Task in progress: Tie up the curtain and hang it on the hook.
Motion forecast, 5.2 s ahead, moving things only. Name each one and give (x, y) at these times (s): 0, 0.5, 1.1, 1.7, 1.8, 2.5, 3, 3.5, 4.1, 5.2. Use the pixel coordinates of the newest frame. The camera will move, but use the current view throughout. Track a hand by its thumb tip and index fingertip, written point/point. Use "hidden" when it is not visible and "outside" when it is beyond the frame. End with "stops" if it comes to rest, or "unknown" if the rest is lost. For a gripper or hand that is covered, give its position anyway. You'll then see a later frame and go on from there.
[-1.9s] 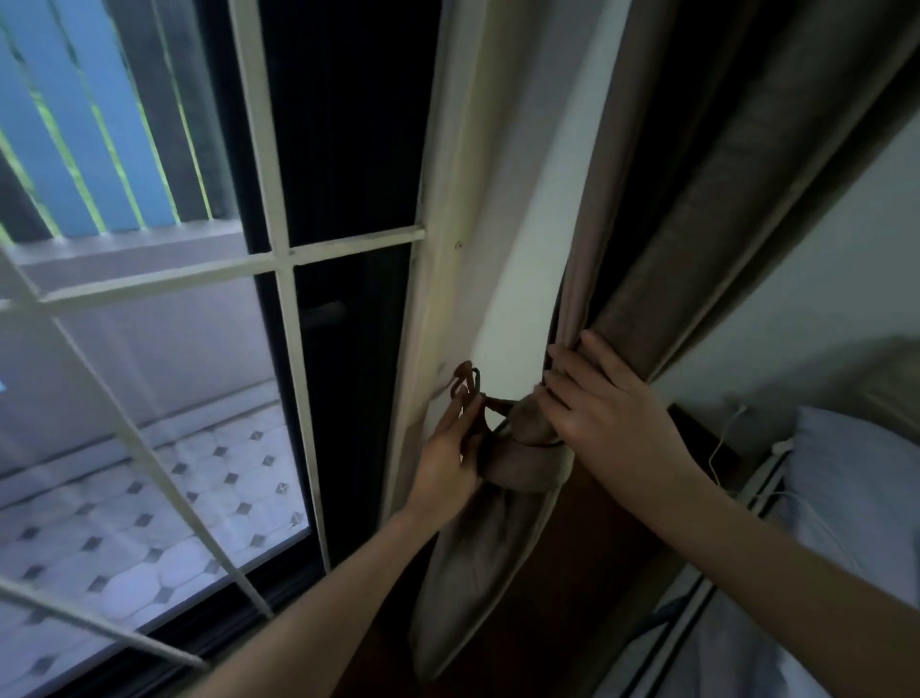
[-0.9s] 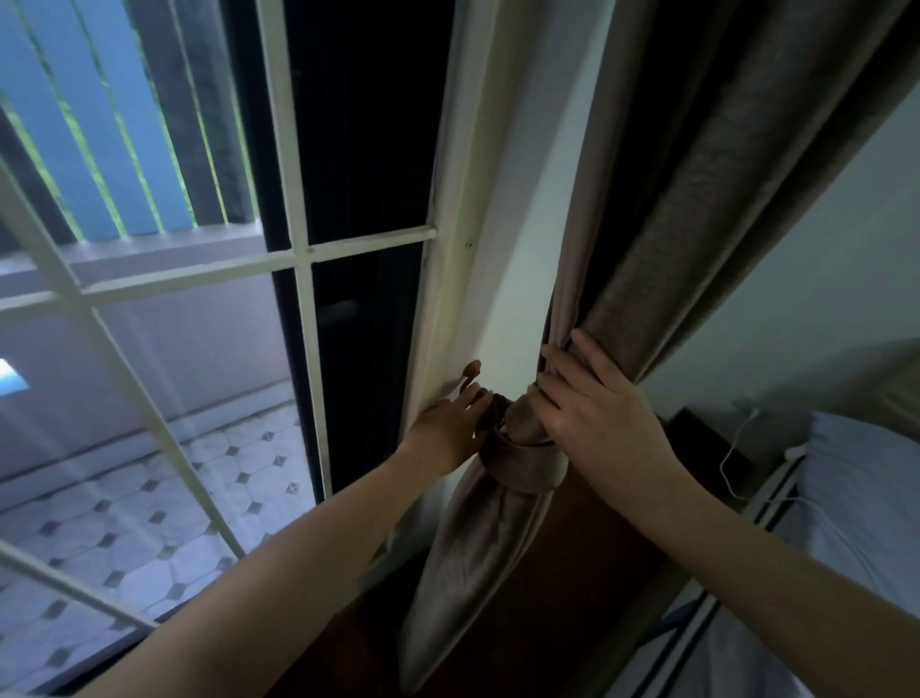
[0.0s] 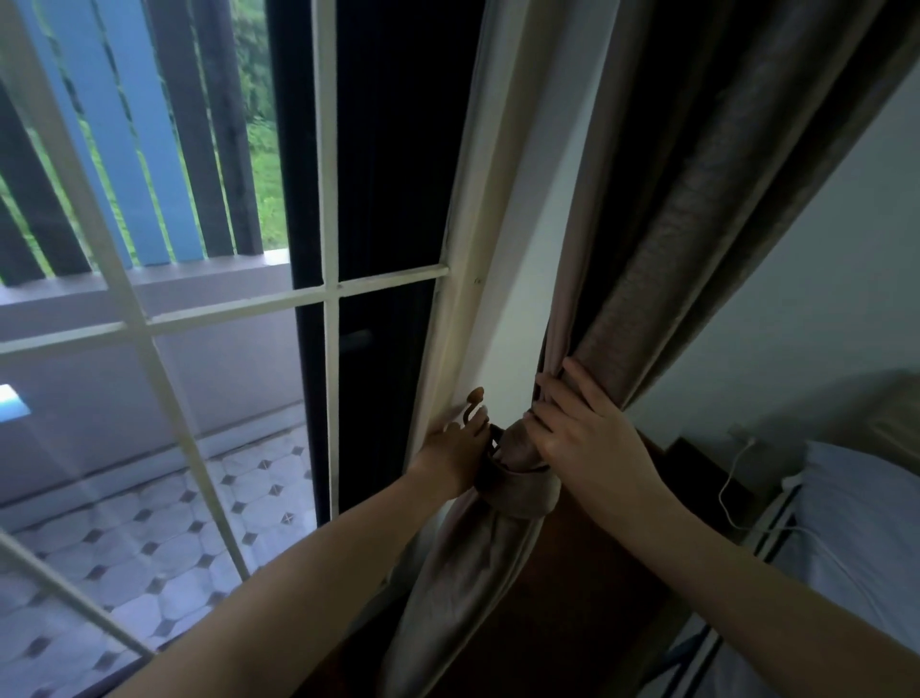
brown pleated curtain: (632, 295) (633, 301) (617, 309) (573, 303) (559, 305) (495, 321) (508, 323) (502, 330) (512, 337) (485, 377)
brown fabric tieback: (517, 489) (520, 491) (531, 484) (522, 475) (521, 475) (470, 461) (476, 470) (475, 469) (488, 466) (473, 461)
left hand: (476, 448)/(493, 416) (474, 457)/(494, 433) (507, 477)/(508, 464) (518, 477)/(515, 463) (522, 483)/(520, 466) (456, 520)/(429, 500) (448, 496)/(440, 474) (464, 449)/(469, 437) (501, 423)/(472, 421) (438, 544)/(412, 552)
right hand: (543, 415)/(539, 397) (547, 419)/(543, 404) (560, 442)/(542, 414) (549, 488)/(554, 452) (533, 487)/(539, 454) (477, 517)/(465, 508) (506, 487)/(495, 491) (499, 455)/(487, 470) (537, 421)/(521, 411) (492, 547)/(493, 554)

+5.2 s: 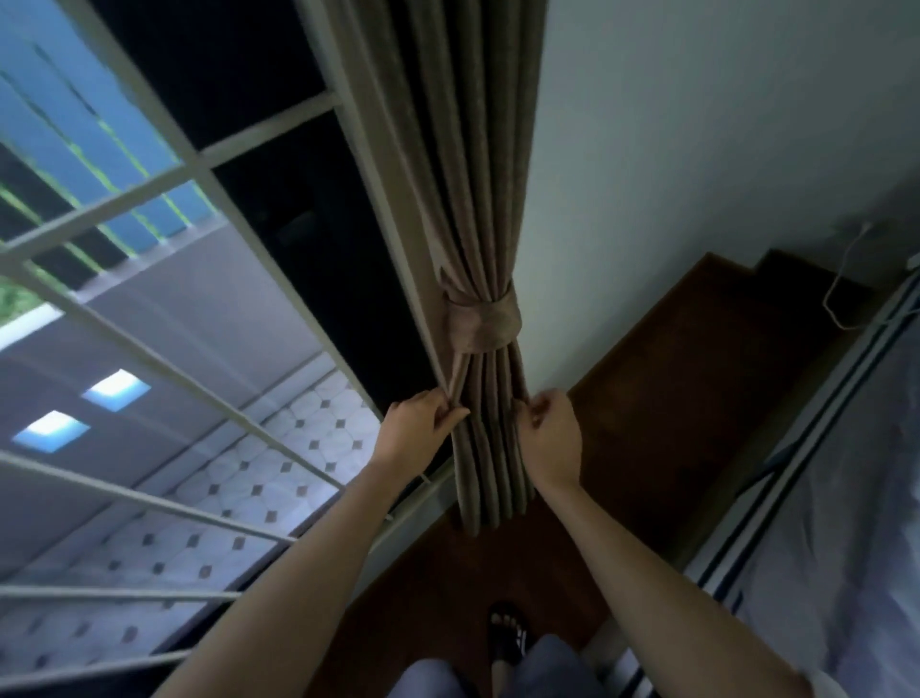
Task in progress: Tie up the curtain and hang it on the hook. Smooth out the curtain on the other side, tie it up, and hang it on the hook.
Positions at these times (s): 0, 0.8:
brown pleated curtain: (474, 230) (458, 473)
left hand: (465, 408)/(442, 420) outside
right hand: (524, 400)/(527, 406) (257, 672)/(274, 618)

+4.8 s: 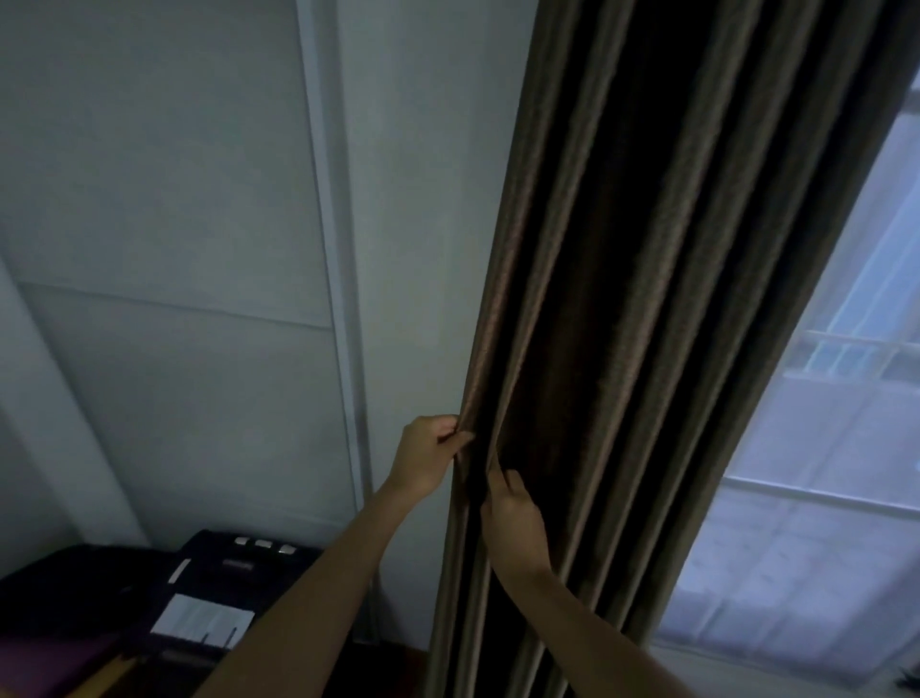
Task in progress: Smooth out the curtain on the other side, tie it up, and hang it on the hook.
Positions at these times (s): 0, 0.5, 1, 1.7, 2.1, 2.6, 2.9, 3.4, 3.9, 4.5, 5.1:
brown pleated curtain: (632, 324) (630, 330) (621, 337) (633, 342) (635, 348) (622, 353) (615, 352) (626, 362) (632, 357) (633, 356) (621, 363)
left hand: (468, 433)/(477, 434) (478, 428)/(476, 439) (480, 430)/(471, 441) (505, 443)/(503, 443) (504, 453)/(507, 456) (489, 434)/(490, 433) (488, 427)/(476, 431) (497, 471)/(487, 472) (502, 486)/(502, 498) (517, 481)/(511, 477) (506, 474)/(510, 467)
right hand: (489, 517)/(490, 457) (487, 490)/(483, 444) (594, 373)/(643, 308) (514, 541)/(518, 460) (505, 549)/(512, 470) (623, 384)/(643, 338) (619, 421)/(655, 361) (545, 520)/(546, 476) (514, 553)/(514, 497) (523, 523)/(525, 482) (645, 455)/(678, 394)

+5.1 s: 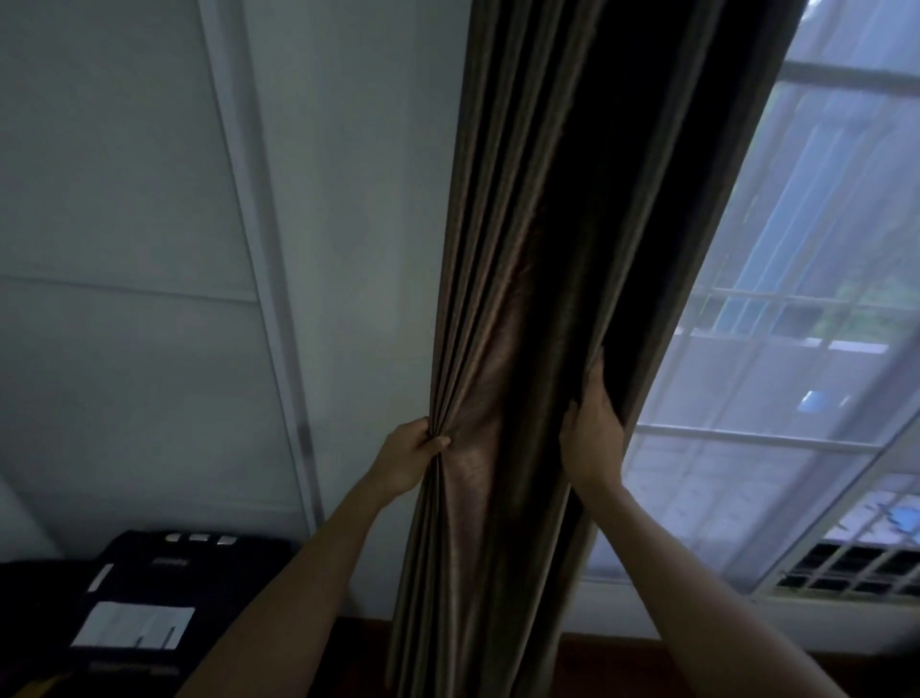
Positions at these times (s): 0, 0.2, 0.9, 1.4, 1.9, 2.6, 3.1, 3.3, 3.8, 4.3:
brown pleated curtain: (553, 324) (559, 327) (561, 347) (562, 355) (541, 360) (531, 355) (530, 355) (537, 348) (527, 325) (537, 319)
left hand: (448, 437)/(452, 430) (450, 439)/(453, 434) (457, 445)/(465, 441) (471, 439)/(466, 441) (496, 435)/(496, 434) (512, 440)/(521, 428) (503, 456)/(496, 441) (501, 469)/(499, 450) (501, 462)/(506, 447) (513, 457)/(496, 432)
right hand: (576, 407)/(603, 348) (527, 456)/(540, 399) (464, 487)/(472, 436) (483, 501)/(478, 456) (595, 458)/(592, 403) (520, 493)/(516, 440) (511, 508)/(500, 466) (532, 487)/(536, 450) (499, 463)/(503, 430) (517, 458)/(511, 443)

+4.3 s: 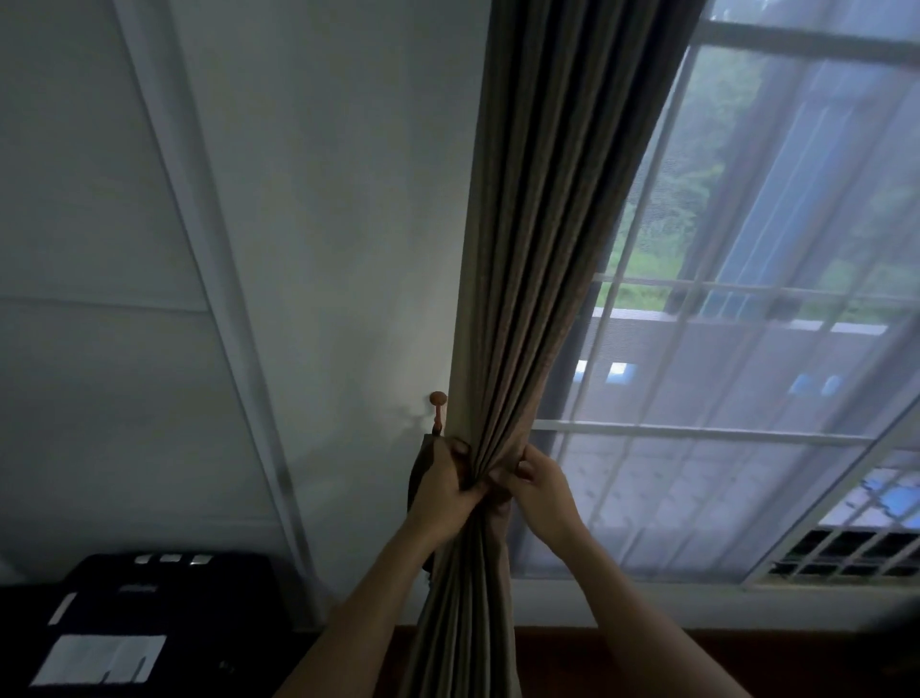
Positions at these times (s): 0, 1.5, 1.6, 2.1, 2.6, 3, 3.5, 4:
brown pleated curtain: (517, 324) (498, 348) (494, 352) (499, 361) (495, 362) (500, 355) (497, 353) (506, 348)
brown fabric tieback: (418, 475) (418, 475) (432, 478) (436, 486) (434, 498) (475, 499) (490, 510) (512, 503)
left hand: (495, 475)/(476, 448) (417, 465)/(427, 446) (417, 463)/(421, 447) (447, 464)/(439, 474) (436, 477)/(449, 478) (487, 497)/(493, 500) (484, 482)/(438, 445) (498, 474)/(474, 437)
right hand: (500, 475)/(493, 460) (472, 449)/(494, 418) (473, 450)/(496, 419) (481, 448)/(496, 433) (471, 442)/(491, 435) (472, 450)/(489, 440) (477, 456)/(489, 441) (480, 457)/(493, 437)

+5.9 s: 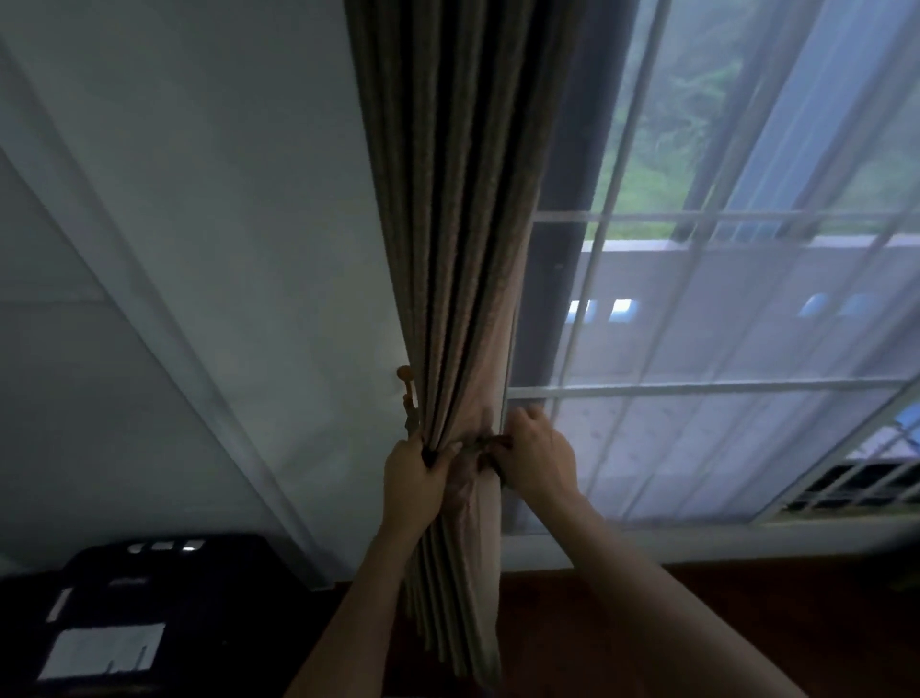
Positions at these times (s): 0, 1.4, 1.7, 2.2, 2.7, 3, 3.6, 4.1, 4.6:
brown pleated curtain: (457, 317) (434, 290) (450, 301) (445, 295) (476, 280) (482, 274) (470, 287) (471, 277) (479, 277)
brown fabric tieback: (471, 458) (447, 461) (449, 463) (439, 464) (434, 458) (433, 464) (437, 473) stops
left hand: (461, 438)/(444, 436) (418, 431)/(419, 423) (427, 442)/(431, 458) (425, 420)/(414, 403) (424, 419)/(436, 429) (432, 420)/(435, 428) (433, 426)/(423, 435) (406, 431)/(419, 441) (408, 472)/(402, 458)
right hand: (494, 440)/(510, 438) (421, 463)/(448, 428) (429, 459)/(458, 425) (434, 460)/(442, 439) (435, 462)/(455, 429) (431, 462)/(443, 439) (430, 490)/(447, 455) (447, 482)/(461, 435) (452, 488)/(457, 450)

